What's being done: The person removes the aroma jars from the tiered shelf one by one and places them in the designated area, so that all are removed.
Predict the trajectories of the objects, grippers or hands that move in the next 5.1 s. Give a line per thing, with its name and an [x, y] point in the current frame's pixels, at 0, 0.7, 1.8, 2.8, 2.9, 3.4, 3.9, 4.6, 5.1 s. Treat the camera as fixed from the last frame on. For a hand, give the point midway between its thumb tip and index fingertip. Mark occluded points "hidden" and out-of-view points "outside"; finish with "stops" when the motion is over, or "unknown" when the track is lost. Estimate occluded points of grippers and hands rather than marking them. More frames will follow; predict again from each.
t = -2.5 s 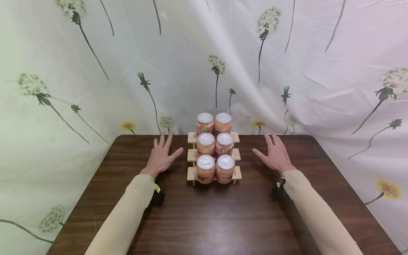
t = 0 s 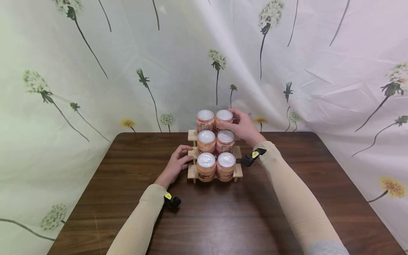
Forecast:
orange aroma jar with silver lid: [224, 119] [227, 120] [246, 122] [251, 132] [251, 133] [249, 140] [250, 145] [249, 145] [246, 147]
right hand: [215, 117] [217, 117] [238, 117] [244, 126] [243, 127] [241, 134] [241, 139] [244, 138] [243, 123]

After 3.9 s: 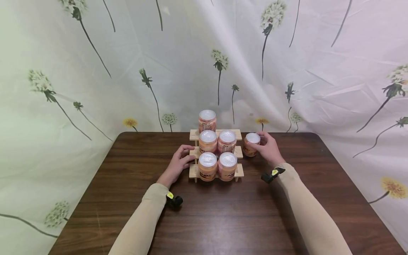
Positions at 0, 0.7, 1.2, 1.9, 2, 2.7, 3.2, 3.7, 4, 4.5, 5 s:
pink aroma jar with silver lid: [207, 120] [207, 120] [207, 120] [207, 120] [207, 120] [207, 120] [207, 120] [209, 120] [217, 117] [232, 115] [245, 116]
right hand: [243, 139] [245, 138] [245, 123] [216, 116] [212, 117] [201, 115] [196, 117] [198, 118] [206, 112] [222, 107] [235, 109]

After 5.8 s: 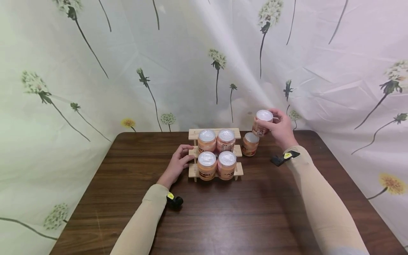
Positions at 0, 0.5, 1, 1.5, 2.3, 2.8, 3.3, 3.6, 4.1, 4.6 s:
pink aroma jar with silver lid: [262, 123] [273, 128] [270, 135] [268, 143] stops
right hand: [253, 116] [264, 121] [262, 129] [259, 137] [259, 138] [259, 138] [256, 128] [233, 132] [216, 136] [214, 136]

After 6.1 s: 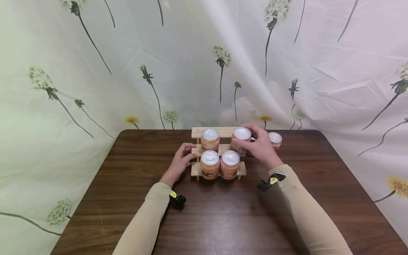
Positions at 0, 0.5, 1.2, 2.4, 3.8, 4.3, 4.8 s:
pink aroma jar with silver lid: [240, 140] [252, 142] [260, 149] [260, 160] stops
right hand: [229, 134] [240, 135] [249, 142] [249, 153] [241, 135] [213, 133] [201, 135]

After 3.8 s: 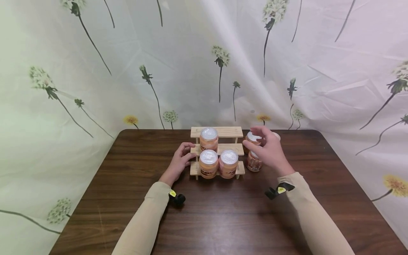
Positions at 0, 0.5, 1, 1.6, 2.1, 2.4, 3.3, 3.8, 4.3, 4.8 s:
orange aroma jar with silver lid: [208, 139] [208, 139] [208, 139] [209, 139] [212, 139] [214, 139] [225, 132] [234, 131] [245, 132] [255, 135]
right hand: [239, 135] [212, 133] [200, 134] [197, 134] [199, 137] [201, 136] [213, 126] [222, 124] [233, 125] [243, 127]

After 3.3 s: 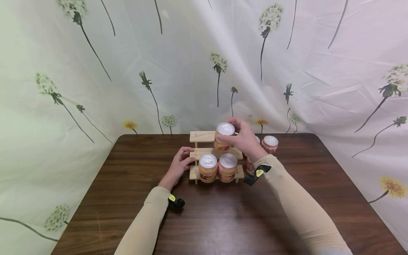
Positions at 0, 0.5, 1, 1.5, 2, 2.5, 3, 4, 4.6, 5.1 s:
orange aroma jar with silver lid: [224, 136] [232, 135] [244, 136] [253, 138] [265, 139] [275, 143] [280, 150] [276, 162] stops
right hand: [212, 130] [221, 128] [232, 129] [242, 130] [253, 131] [264, 134] [270, 142] [266, 155] stops

